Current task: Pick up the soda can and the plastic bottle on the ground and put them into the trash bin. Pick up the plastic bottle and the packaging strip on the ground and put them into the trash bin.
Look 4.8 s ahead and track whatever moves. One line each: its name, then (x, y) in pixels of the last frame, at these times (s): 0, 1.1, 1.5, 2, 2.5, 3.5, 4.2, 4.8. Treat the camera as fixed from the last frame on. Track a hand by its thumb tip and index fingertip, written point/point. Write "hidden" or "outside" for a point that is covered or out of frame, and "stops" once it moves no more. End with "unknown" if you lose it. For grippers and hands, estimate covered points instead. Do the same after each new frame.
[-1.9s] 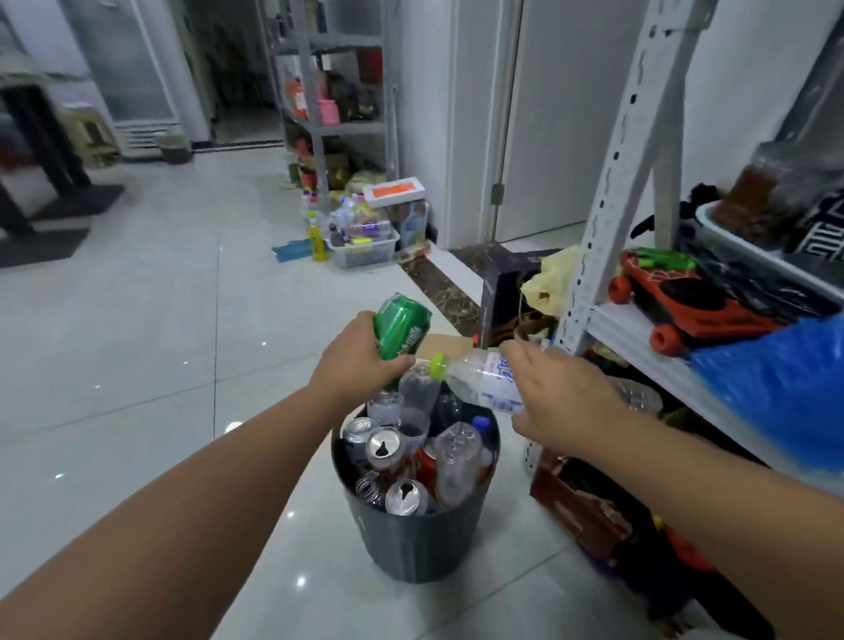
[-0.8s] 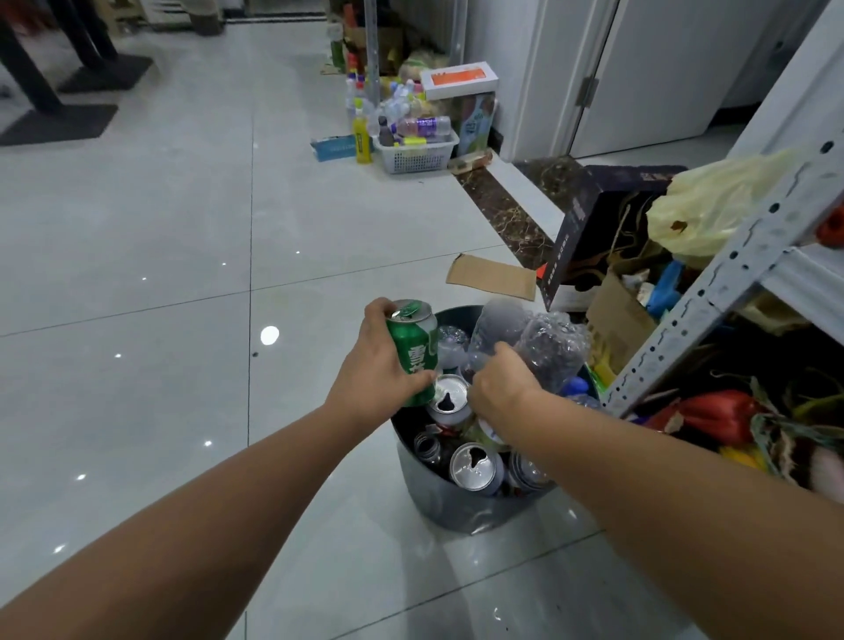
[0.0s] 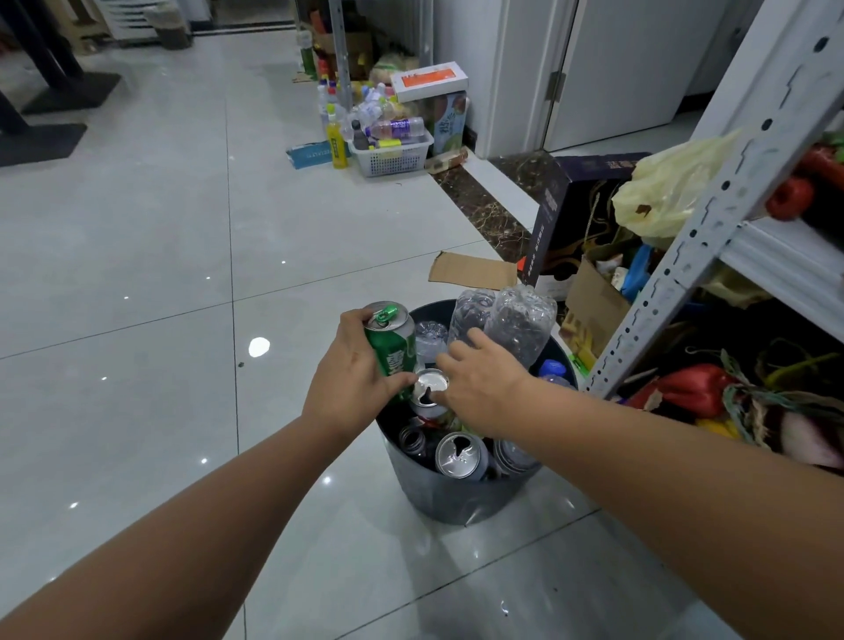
green soda can: (392, 340) (406, 377) (399, 380) stops
labeled plastic bottle with green cap: (516, 335) (544, 309) (543, 321) stops
clear contoured plastic bottle: hidden hidden hidden hidden hidden outside outside (740, 571)
red packaging strip: hidden hidden hidden (766, 626) (766, 626) (766, 626) outside (671, 524)
left hand: (415, 375)/(372, 314) (416, 381)/(380, 326) (480, 403)/(449, 317) (705, 560)/(690, 459) outside outside outside/(745, 630) (619, 526)/(634, 523)
right hand: (446, 401)/(438, 379) (465, 377)/(466, 363) (574, 413)/(541, 342) (765, 572)/(740, 479) outside outside outside (746, 579)/(732, 528)

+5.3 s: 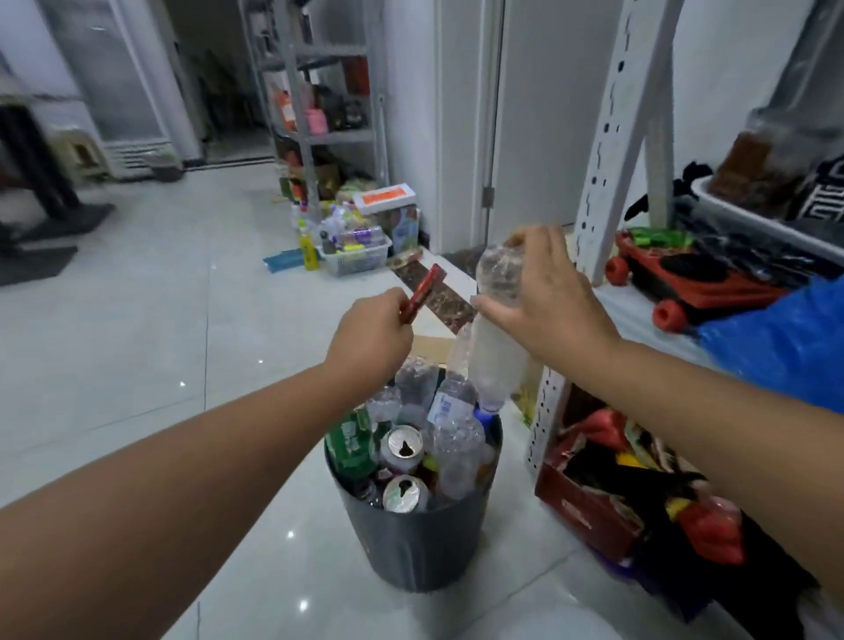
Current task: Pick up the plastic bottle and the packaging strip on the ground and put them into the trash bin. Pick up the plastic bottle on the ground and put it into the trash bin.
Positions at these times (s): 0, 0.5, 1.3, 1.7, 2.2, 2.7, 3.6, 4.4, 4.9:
clear contoured plastic bottle: (497, 330) (373, 358) (376, 380) stops
red packaging strip: (421, 294) (339, 313) (343, 353) (378, 452) (386, 473) (383, 481) stops
left hand: (399, 320)/(405, 315) (325, 336)/(333, 331) (343, 379)/(342, 375) (384, 474)/(377, 472) (402, 483)/(369, 440) (514, 563)/(469, 476) outside outside outside
right hand: (469, 295)/(504, 245) (353, 351)/(365, 304) (388, 385)/(377, 311) (413, 421)/(401, 353) (426, 461)/(430, 382) (537, 577)/(528, 464) outside outside outside

